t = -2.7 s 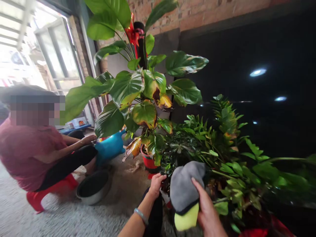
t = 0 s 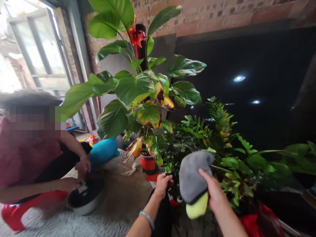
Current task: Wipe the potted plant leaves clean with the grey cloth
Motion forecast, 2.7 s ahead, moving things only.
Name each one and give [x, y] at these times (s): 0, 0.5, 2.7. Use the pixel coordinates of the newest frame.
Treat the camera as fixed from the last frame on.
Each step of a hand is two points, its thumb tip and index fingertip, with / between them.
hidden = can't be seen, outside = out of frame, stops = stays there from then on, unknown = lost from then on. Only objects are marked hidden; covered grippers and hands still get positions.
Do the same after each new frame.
grey and yellow cloth: [195, 182] [205, 173] [178, 175]
right hand: [198, 169]/[196, 170] [211, 164]/[212, 163] [182, 170]/[180, 169]

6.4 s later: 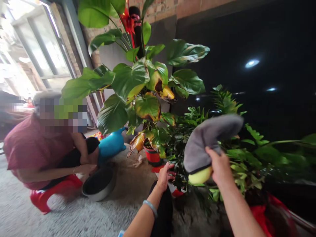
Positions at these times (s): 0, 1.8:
grey and yellow cloth: [205, 148] [181, 189]
right hand: [206, 149]/[206, 147] [188, 177]/[187, 175]

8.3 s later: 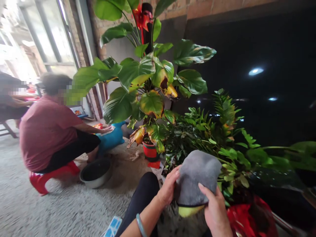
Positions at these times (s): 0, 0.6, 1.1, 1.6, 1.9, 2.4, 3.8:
grey and yellow cloth: [197, 181] [199, 194] [190, 191] [194, 172] [196, 161] [196, 164] [190, 173]
left hand: [180, 172]/[185, 167] [201, 187]/[198, 182] [190, 179]/[188, 176] unknown
right hand: [200, 182]/[202, 177] [208, 186]/[202, 186] [250, 162]/[252, 169] [216, 168]/[223, 182] [217, 166]/[217, 172] [222, 168]/[222, 171] [221, 168]/[220, 171]

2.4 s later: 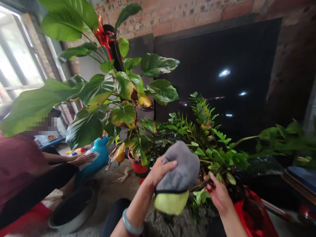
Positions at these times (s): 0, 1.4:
grey and yellow cloth: [177, 176] [177, 186]
left hand: [178, 164]/[178, 160] [179, 175]/[178, 174]

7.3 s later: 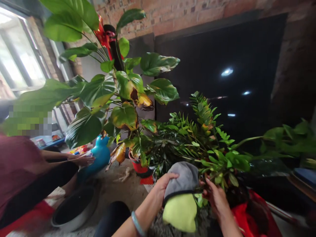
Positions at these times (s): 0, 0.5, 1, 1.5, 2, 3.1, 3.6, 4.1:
grey and yellow cloth: [182, 189] [182, 183] [183, 181] [184, 177] [185, 175] [176, 190] [176, 177] [165, 170]
right hand: [205, 178]/[206, 178] [204, 179]/[208, 180] [203, 178]/[207, 178] [202, 180]/[206, 179] [202, 175]/[208, 177] stops

